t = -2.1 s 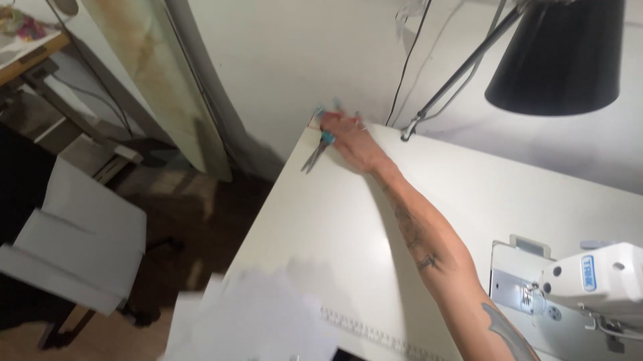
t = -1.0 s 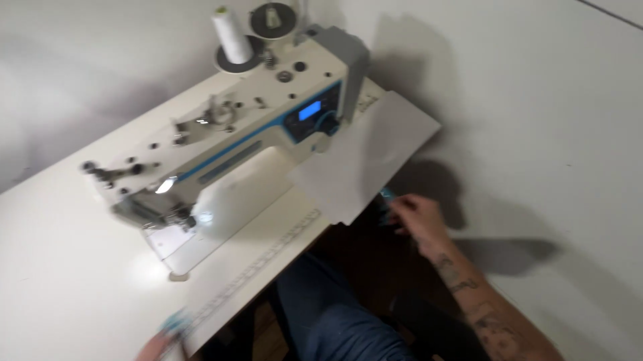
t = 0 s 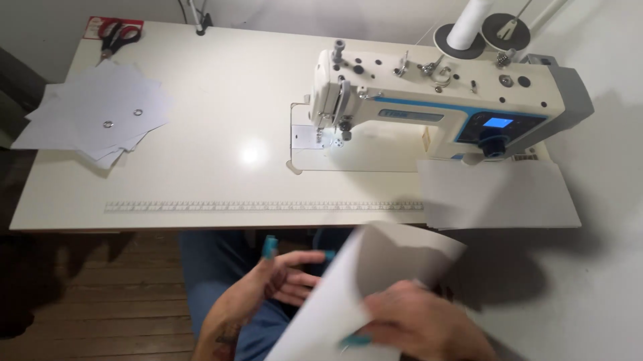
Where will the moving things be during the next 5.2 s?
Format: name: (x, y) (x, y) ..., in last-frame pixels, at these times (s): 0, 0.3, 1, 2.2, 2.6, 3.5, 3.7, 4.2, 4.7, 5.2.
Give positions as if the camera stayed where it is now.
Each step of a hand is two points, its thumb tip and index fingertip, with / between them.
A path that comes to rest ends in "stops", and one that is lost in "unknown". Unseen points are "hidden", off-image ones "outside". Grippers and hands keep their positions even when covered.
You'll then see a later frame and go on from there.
long white fabric strip: (357, 286) outside (229, 198) (264, 212) (246, 194) (229, 191) (224, 182) (237, 197) (226, 182) (224, 185)
small white fabric piece with two eyelets: hidden hidden hidden hidden hidden (93, 89) (109, 75) (306, 194) (290, 182) (292, 185)
left hand: (269, 248)/(322, 260) (185, 294)/(256, 241) (166, 170)/(131, 137) (287, 105)/(281, 81) (235, 212)/(221, 181) (100, 122)/(105, 109) (140, 95)/(124, 84) (241, 202)/(226, 175) (228, 200)/(227, 168) (235, 192)/(241, 163)
right hand: (359, 333)/(374, 334) outside (312, 202)/(299, 170) (341, 229)/(329, 201) (322, 212)/(314, 179) (310, 218)/(302, 176) (323, 182)/(322, 166) (329, 187)/(332, 177) (319, 169)/(348, 153) (337, 216)/(331, 191)

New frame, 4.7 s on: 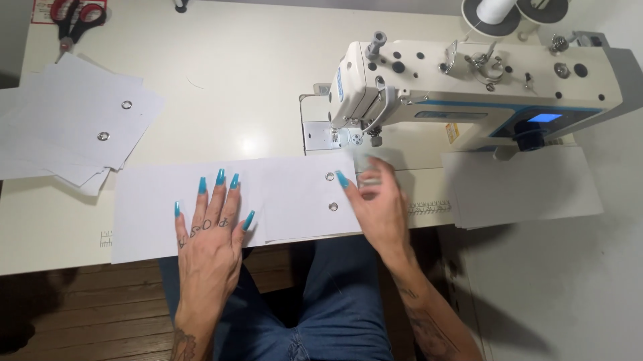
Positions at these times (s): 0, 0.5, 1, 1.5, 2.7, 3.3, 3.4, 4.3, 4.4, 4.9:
left hand: (241, 223)/(236, 186) (248, 214)/(251, 179) (248, 213)/(251, 178) (248, 213)/(248, 181) (255, 221)/(241, 184) (255, 221)/(241, 184) (256, 222)/(242, 183) (260, 218)/(242, 183) stops
right hand: (342, 181)/(371, 156) (363, 228)/(356, 202) (349, 225)/(339, 198) (349, 225)/(338, 202) stops

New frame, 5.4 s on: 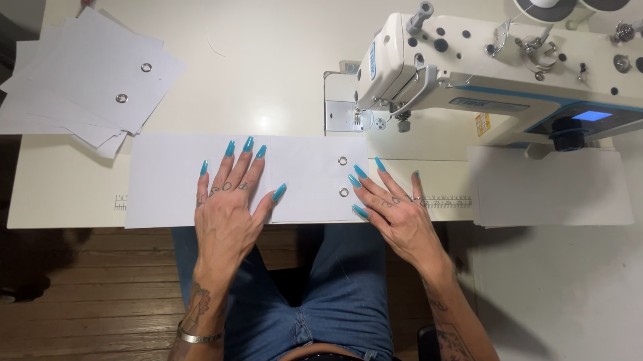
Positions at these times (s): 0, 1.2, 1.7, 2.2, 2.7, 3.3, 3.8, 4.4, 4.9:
long white fabric strip: (248, 180) (248, 181) (249, 193) (246, 193) (282, 211) (269, 115) (289, 121) (283, 123) (283, 125)
small white fabric piece with two eyelets: (318, 178) (319, 180) (319, 188) (318, 190) (325, 251) (284, 173) (294, 173) stops
left hand: (277, 192)/(262, 156) (278, 194)/(262, 160) (279, 206)/(261, 170) (276, 222)/(287, 235) (283, 249)/(266, 225) (237, 121)/(232, 137) (246, 130)/(232, 122) (257, 193)/(226, 173) (255, 195)/(225, 174)
right hand: (370, 209)/(355, 186) (352, 232)/(351, 189) (356, 231)/(351, 198) (359, 235)/(354, 199) (332, 217)/(322, 186) (299, 144)/(332, 112) (332, 191)/(353, 162) (331, 192)/(351, 166) (332, 194)/(350, 168)

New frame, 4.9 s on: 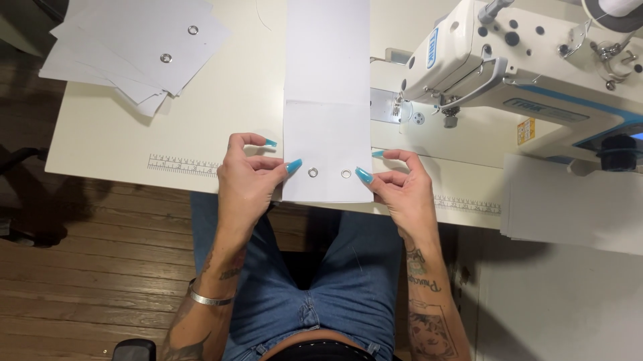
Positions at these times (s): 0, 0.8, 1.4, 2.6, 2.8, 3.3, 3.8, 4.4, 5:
long white fabric strip: (327, 100) (336, 96) (346, 92) (362, 84) (364, 86) stops
small white fabric piece with two eyelets: (328, 151) (336, 147) (345, 142) (357, 139) stops
left hand: (289, 168)/(262, 142) (297, 161)/(272, 138) (306, 158)/(282, 132) (323, 145)/(301, 128) (327, 145)/(302, 130) stops
right hand: (364, 178)/(386, 155) (375, 179)/(397, 158) (384, 175)/(414, 158) (392, 173)/(427, 160) (393, 175)/(430, 162) stops

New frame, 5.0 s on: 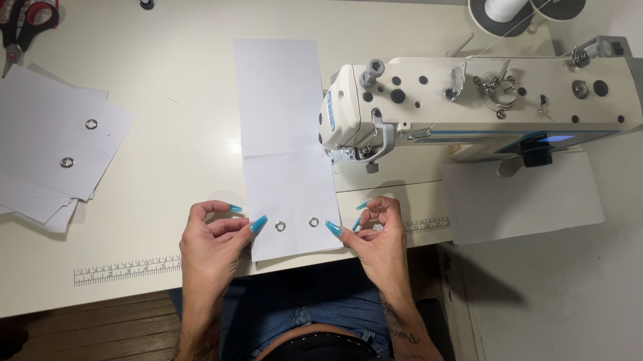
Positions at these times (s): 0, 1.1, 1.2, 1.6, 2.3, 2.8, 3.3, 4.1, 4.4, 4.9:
long white fabric strip: (286, 150) (287, 150) (286, 149) (286, 148) (287, 150) (287, 150) (290, 171) stops
small white fabric piece with two eyelets: (292, 206) (293, 206) (293, 205) (293, 204) (293, 205) (293, 205) (295, 219) stops
left hand: (258, 222)/(231, 212) (258, 221)/(229, 212) (258, 221)/(228, 212) (257, 222)/(228, 212) (258, 221)/(229, 212) (256, 228)/(232, 219) (288, 257)/(294, 222) (249, 289)/(249, 253) (253, 293)/(259, 263) (258, 294)/(263, 266)
right hand: (335, 227)/(367, 208) (336, 229)/(366, 208) (337, 229)/(366, 208) (336, 229)/(366, 208) (336, 228)/(367, 209) (340, 233)/(363, 215) (338, 278)/(341, 248) (327, 287)/(333, 255) (335, 282)/(343, 252) (338, 284)/(340, 257)

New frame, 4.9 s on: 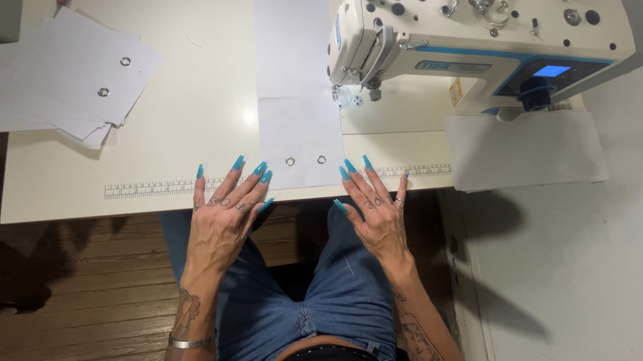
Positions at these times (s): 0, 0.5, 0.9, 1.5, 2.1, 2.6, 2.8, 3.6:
long white fabric strip: (297, 94) (300, 102) (295, 104) (293, 100) (293, 93) (293, 84) (293, 80) (292, 65)
small white fabric piece with two eyelets: (301, 141) (305, 147) (301, 147) (297, 144) (299, 139) (299, 130) (299, 126) (298, 111)
left hand: (267, 203)/(272, 178) (330, 143)/(326, 109) (324, 135)/(322, 109) (318, 129)/(321, 101) (319, 125)/(319, 95) (319, 119)/(319, 89) (319, 116)/(319, 87) (321, 102)/(318, 69)
right hand: (341, 206)/(343, 178) (334, 210)/(344, 183) (331, 214)/(342, 185) (326, 215)/(340, 184) (331, 205)/(341, 174) (333, 196)/(342, 166) (334, 193)/(341, 163) (334, 180)/(340, 146)

